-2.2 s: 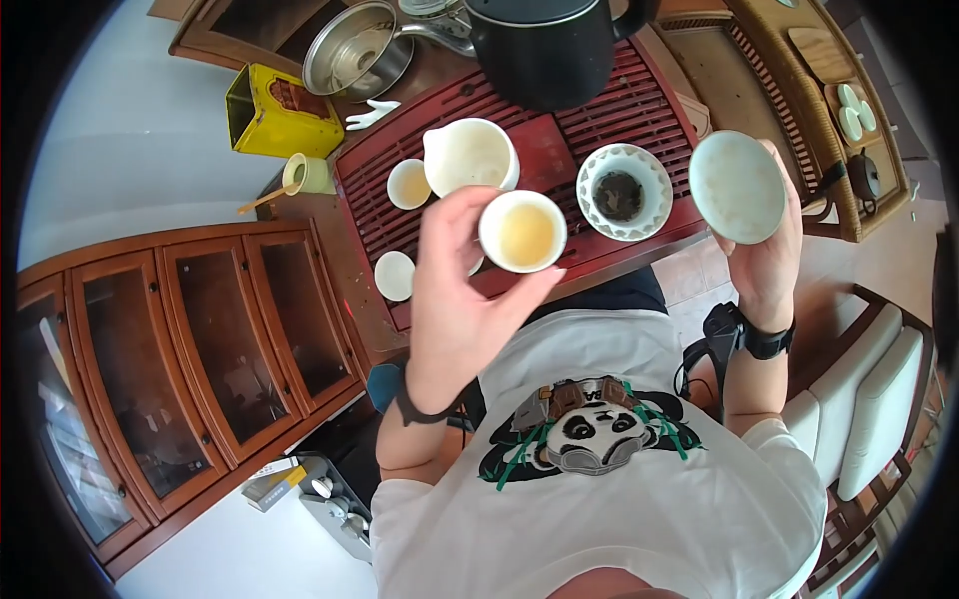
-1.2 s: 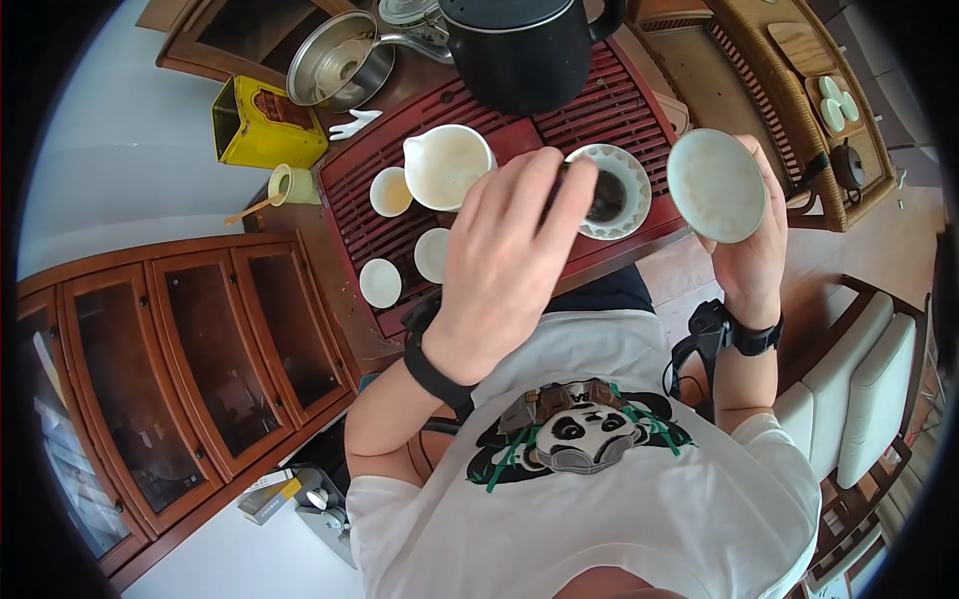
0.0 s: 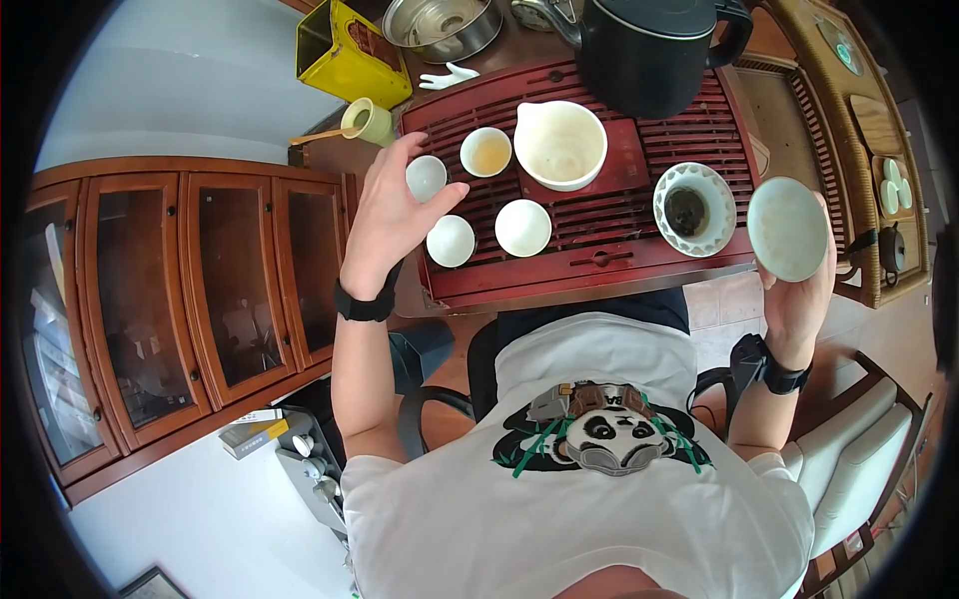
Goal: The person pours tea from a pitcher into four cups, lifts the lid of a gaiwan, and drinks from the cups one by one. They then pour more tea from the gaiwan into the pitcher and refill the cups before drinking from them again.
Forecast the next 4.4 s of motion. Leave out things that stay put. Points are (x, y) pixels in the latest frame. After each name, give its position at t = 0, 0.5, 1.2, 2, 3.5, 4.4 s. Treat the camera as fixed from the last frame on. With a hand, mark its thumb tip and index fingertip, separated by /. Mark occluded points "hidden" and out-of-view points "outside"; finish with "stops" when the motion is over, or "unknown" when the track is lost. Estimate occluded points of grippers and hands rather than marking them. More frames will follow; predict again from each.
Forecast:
small teacup with white interior: (485, 153) (479, 154) (602, 215) (693, 205) (480, 166) (480, 166)
gaiwan lid with red knob: (788, 229) (787, 232) (787, 232) (792, 233) (699, 210) (693, 207)
left hand: (457, 188)/(425, 135) (482, 182)/(474, 125) (626, 270)/(595, 164) (679, 240)/(717, 185) (488, 192)/(477, 137) (634, 338)/(641, 260)
right hand: (809, 222)/(795, 192) (810, 223)/(791, 188) (820, 213)/(796, 197) (821, 214)/(802, 202) (710, 214)/(715, 194) (690, 249)/(727, 156)

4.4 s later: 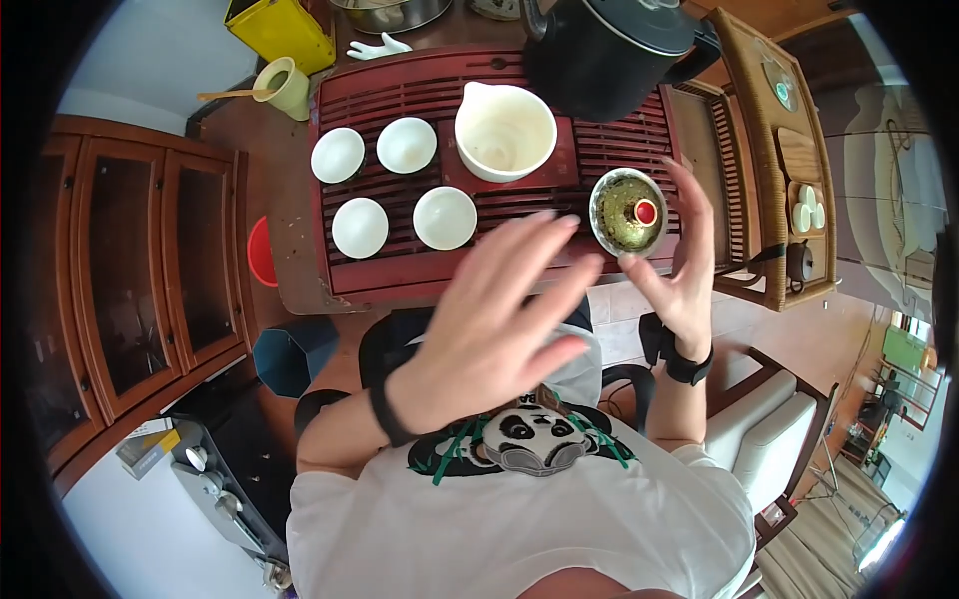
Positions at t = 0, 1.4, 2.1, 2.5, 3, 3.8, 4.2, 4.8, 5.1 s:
gaiwan lid with red knob: (631, 213) (631, 211) (627, 214) (635, 210) (637, 168) (576, 115) (542, 102) (531, 94) (528, 94)
patterned gaiwan bowl: (626, 213) (625, 210) (621, 211) (629, 205) (633, 162) (588, 120) (561, 107) (553, 98) (550, 98)
left hand: (570, 341)/(588, 262) (667, 308)/(649, 213) (662, 314)/(647, 218) (677, 318)/(651, 212) (710, 305)/(665, 170) (691, 247)/(575, 95) (665, 206)/(524, 76) (648, 181)/(507, 71) (639, 178)/(504, 73)
right hand: (624, 253)/(673, 168) (602, 228)/(651, 180) (594, 238)/(647, 180) (603, 229)/(658, 174) (624, 173)/(663, 123) (569, 160)/(593, 57) (556, 148)/(552, 42) (555, 137)/(543, 34) (558, 130)/(537, 33)

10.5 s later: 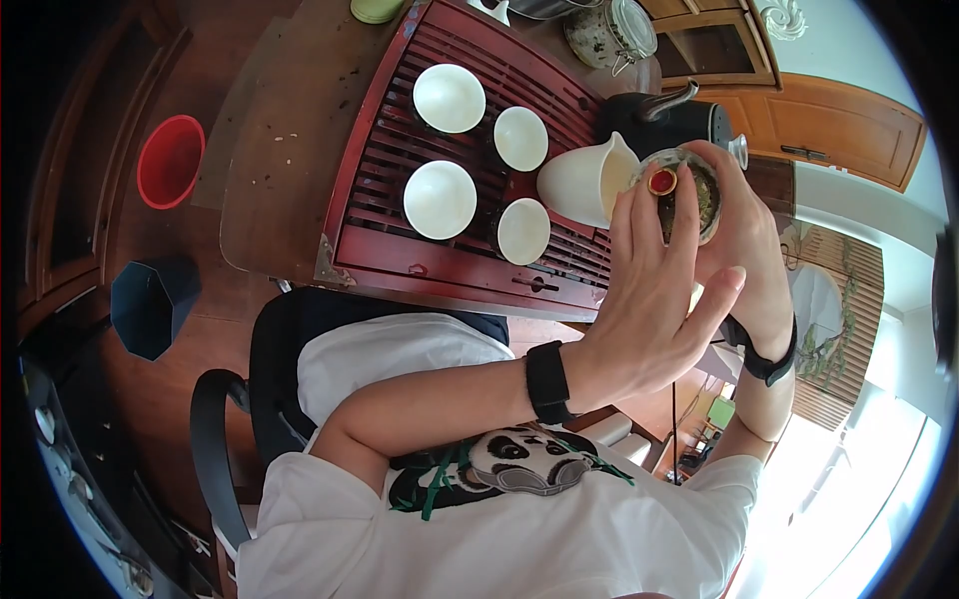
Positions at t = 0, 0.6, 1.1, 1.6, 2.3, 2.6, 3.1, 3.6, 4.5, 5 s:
gaiwan lid with red knob: (674, 193) (676, 191) (689, 200) (694, 201) (687, 270) (679, 280) (657, 267) (662, 266) (670, 274) (670, 274)
patterned gaiwan bowl: (679, 198) (679, 194) (687, 201) (688, 199) (671, 253) (665, 267) (644, 259) (649, 263) (666, 274) (666, 274)
left hand: (736, 282)/(676, 178) (731, 276)/(672, 177) (738, 282)/(679, 174) (750, 288)/(687, 169) (685, 363)/(701, 281) (671, 362)/(688, 289) (649, 345)/(661, 276) (641, 347)/(668, 286) (450, 342)/(414, 363) (387, 329)/(352, 358)
right hand: (667, 225)/(692, 148) (670, 225)/(694, 148) (684, 215)/(706, 155) (676, 212)/(711, 176) (672, 265)/(683, 235) (655, 278)/(679, 256) (625, 268)/(655, 249) (616, 273)/(658, 248) (566, 229)/(656, 193) (562, 187)/(628, 173)

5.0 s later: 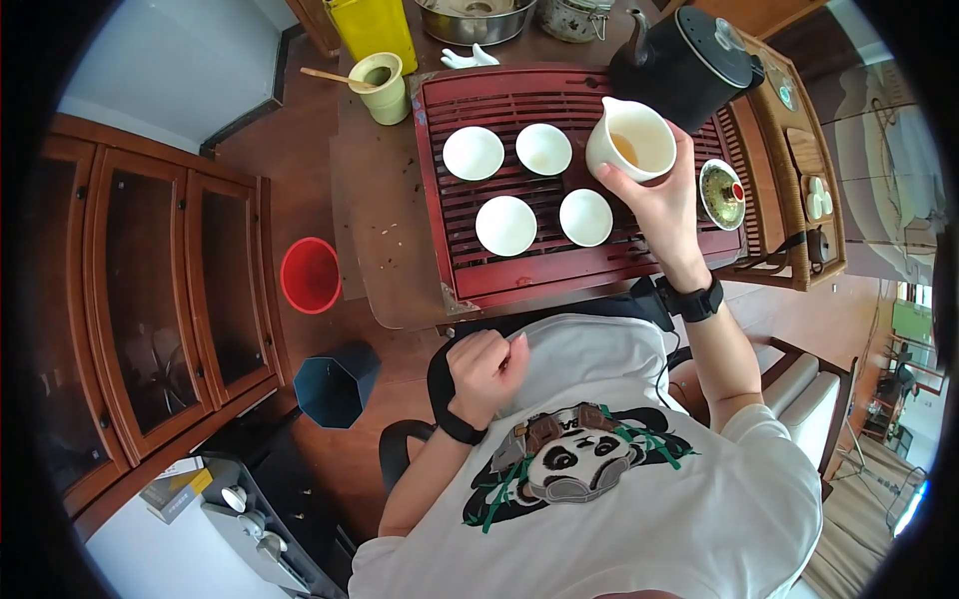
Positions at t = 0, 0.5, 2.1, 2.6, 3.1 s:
white spouted tea pitcher: (631, 144) (606, 128) (528, 115) stops
right hand: (597, 167)/(652, 121) (579, 178)/(607, 83) (515, 179)/(518, 78) (516, 183)/(514, 76) (519, 177)/(524, 75)

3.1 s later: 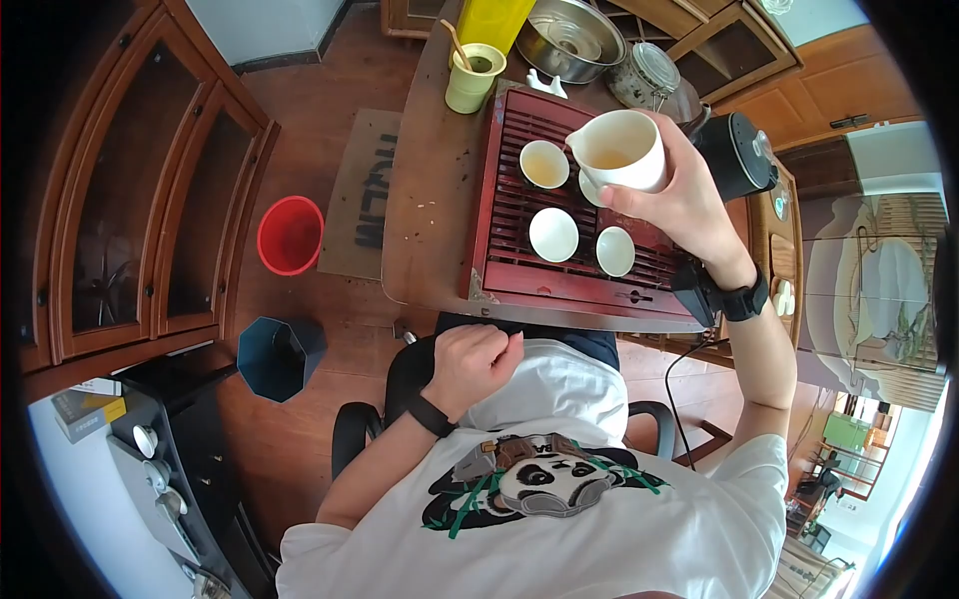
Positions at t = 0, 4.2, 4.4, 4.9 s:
white spouted tea pitcher: (619, 153) hidden (624, 223) (623, 227)

